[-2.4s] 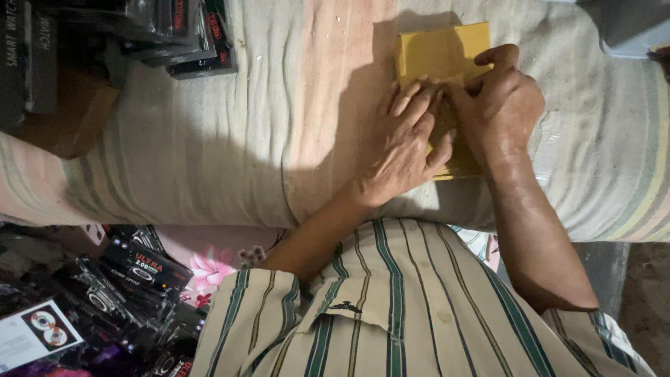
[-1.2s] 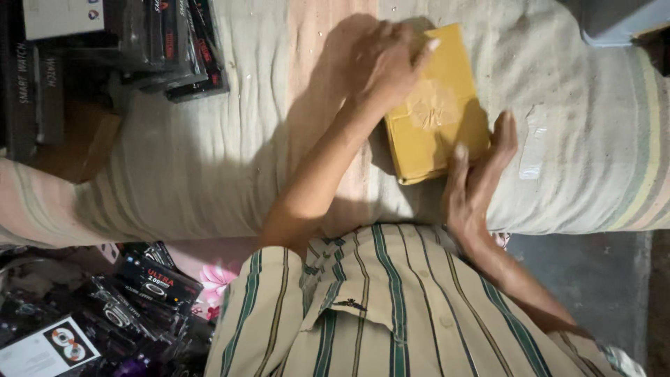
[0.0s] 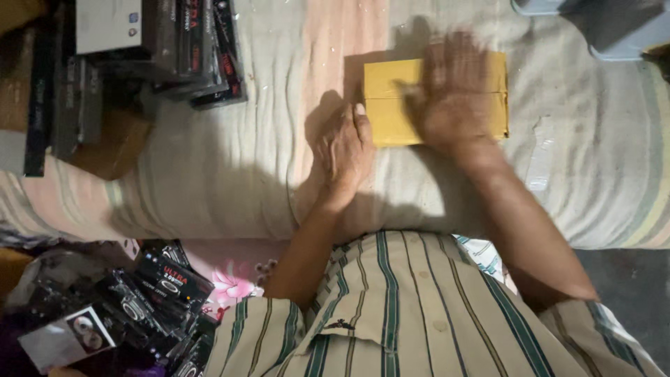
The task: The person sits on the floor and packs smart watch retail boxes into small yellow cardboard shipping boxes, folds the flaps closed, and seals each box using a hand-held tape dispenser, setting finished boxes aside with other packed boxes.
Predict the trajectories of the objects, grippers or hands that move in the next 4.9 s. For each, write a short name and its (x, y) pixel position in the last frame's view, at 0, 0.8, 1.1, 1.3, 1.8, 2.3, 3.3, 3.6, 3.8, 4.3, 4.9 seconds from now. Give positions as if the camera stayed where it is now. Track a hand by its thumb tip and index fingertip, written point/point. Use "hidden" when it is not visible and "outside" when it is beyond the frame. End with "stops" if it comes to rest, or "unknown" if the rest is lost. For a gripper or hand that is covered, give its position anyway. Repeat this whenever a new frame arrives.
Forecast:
taped yellow cardboard box: (435, 99) (433, 100) (430, 101) (431, 103) (431, 97) (423, 89) (423, 95) (431, 97) stops
left hand: (359, 109)/(356, 112) (422, 64)/(395, 55) (416, 67)/(396, 61) (410, 71)/(396, 62) (374, 57)/(348, 42) (327, 134)/(346, 109) (398, 41)/(395, 45) (411, 137)/(398, 74) (406, 148)/(414, 85) (406, 143)/(412, 83) (404, 61)/(401, 46)
right hand: (402, 90)/(437, 44) (439, 69)/(476, 55) (441, 76)/(476, 55) (441, 82)/(476, 57) (503, 41)/(511, 25) (445, 101)/(480, 58) (415, 60)/(425, 58) (437, 113)/(454, 62) (398, 153)/(422, 79) (418, 132)/(436, 71) (416, 75)/(425, 49)

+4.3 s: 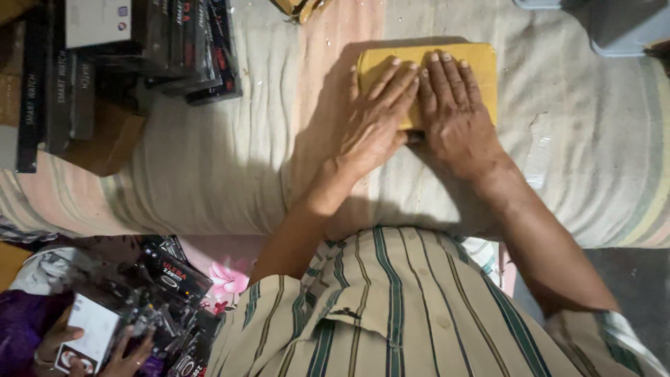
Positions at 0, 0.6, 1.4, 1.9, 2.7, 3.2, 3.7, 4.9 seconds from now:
taped yellow cardboard box: (427, 87) (431, 87) (439, 100) (287, 190) hidden hidden hidden hidden
left hand: (403, 139)/(409, 78) (402, 55)/(399, 39) (394, 81)/(353, 50) outside (495, 48)/(503, 20) (435, 64)/(437, 57) (435, 48)/(428, 26) (408, 81)/(458, 93)
right hand: (414, 128)/(433, 66) (413, 70)/(423, 43) (495, 88)/(525, 61) (326, 220)/(317, 181) (398, 164)/(390, 147) unknown

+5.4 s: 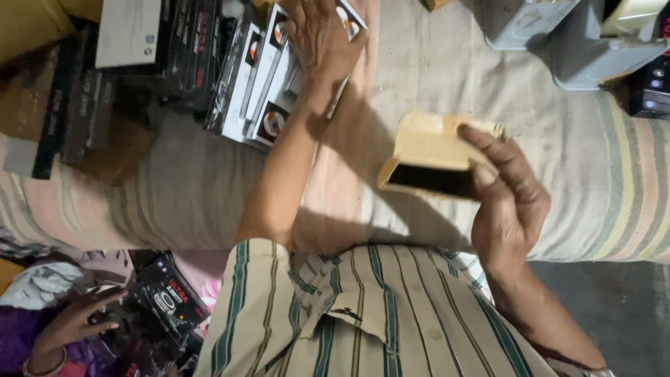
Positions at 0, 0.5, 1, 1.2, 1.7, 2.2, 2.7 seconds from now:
yellow cardboard box with end flap: (440, 159) (445, 151) (430, 171) (424, 173) (454, 150) (469, 147) (461, 146)
smart watch retail box: (333, 52) (353, 68) (397, 101) (461, 116) (450, 136) hidden hidden
right hand: (488, 172)/(472, 141) (507, 154)/(482, 128) (505, 136)/(475, 119) (501, 125)/(471, 115) (513, 134)/(524, 94) (552, 135)/(527, 105) (516, 131)/(506, 123)

